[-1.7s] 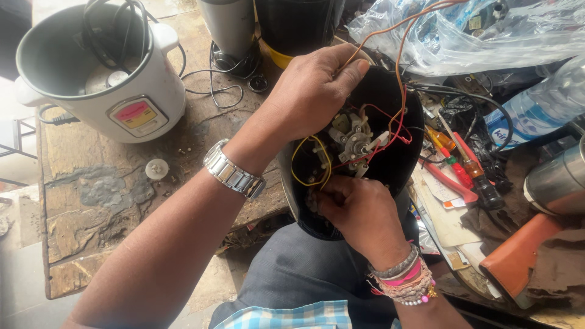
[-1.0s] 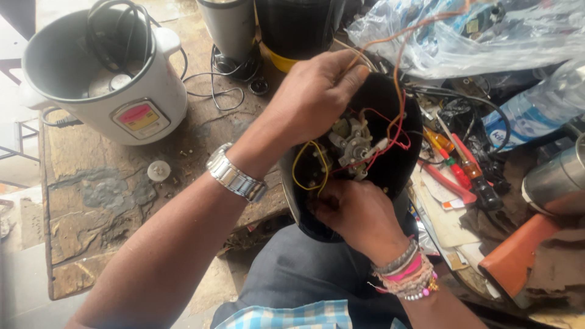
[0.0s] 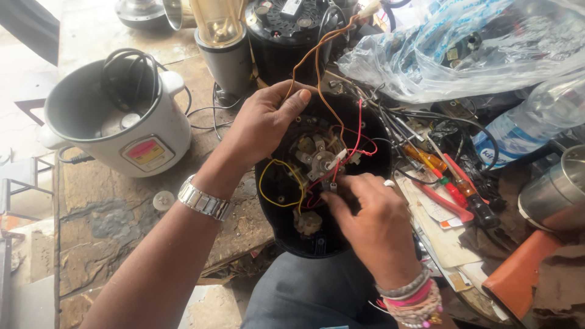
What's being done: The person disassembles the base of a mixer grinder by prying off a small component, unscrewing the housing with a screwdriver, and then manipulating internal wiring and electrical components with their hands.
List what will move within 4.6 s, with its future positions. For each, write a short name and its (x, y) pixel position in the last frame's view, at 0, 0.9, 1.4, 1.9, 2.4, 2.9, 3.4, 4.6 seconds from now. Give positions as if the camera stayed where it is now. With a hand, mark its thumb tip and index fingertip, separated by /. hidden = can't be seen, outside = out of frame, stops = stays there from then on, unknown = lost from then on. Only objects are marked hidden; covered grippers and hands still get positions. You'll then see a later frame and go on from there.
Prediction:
black mixer grinder base with motor and wiring: (322, 170) (305, 147) (296, 133) (291, 127) (291, 131) stops
left hand: (308, 92)/(314, 94) (273, 68)/(284, 78) (259, 64)/(269, 73) (256, 61)/(263, 76) (251, 60)/(251, 86) (251, 58)/(250, 78) (252, 62)/(248, 66) (246, 61)/(239, 77)
right hand: (330, 195)/(342, 182) (324, 166)/(317, 149) (327, 134)/(322, 114) (343, 103)/(342, 85) (310, 92)/(317, 89) (298, 87)/(309, 90) (305, 90)/(306, 88) (346, 78)/(346, 66)

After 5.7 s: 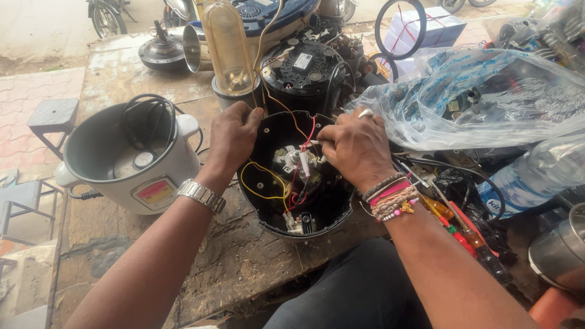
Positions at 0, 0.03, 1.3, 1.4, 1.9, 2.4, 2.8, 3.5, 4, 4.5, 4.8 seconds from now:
left hand: (261, 109)/(254, 123) (262, 109)/(254, 123) (261, 110)/(253, 124) (261, 110)/(252, 124) (261, 110)/(252, 126) (261, 110)/(253, 122) (262, 110)/(251, 125) (270, 116)/(253, 108) (281, 125)/(274, 123) (287, 149)/(284, 142) (277, 139)/(272, 141)
right hand: (322, 143)/(323, 140) (324, 141)/(325, 139) (308, 145)/(316, 145) (308, 145)/(315, 146) (308, 145)/(316, 145) (325, 128)/(326, 127) (332, 125)/(333, 120) (326, 137)/(318, 128) (323, 140)/(323, 132) (318, 150)/(304, 130) (323, 143)/(317, 136)

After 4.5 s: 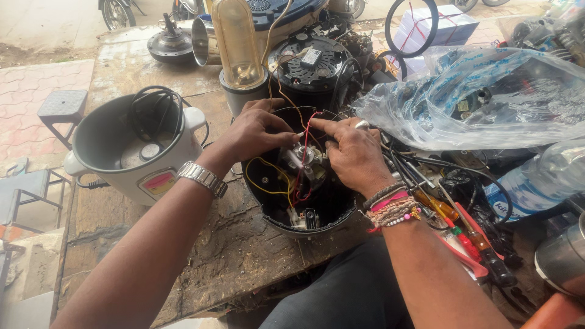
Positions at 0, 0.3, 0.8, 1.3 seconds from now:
left hand: (295, 142)/(291, 136) (285, 132)/(280, 134) (276, 120)/(270, 119) (271, 106)/(260, 80)
right hand: (326, 144)/(313, 123) (331, 137)/(326, 130) (341, 132)/(334, 129) (341, 134)/(336, 132)

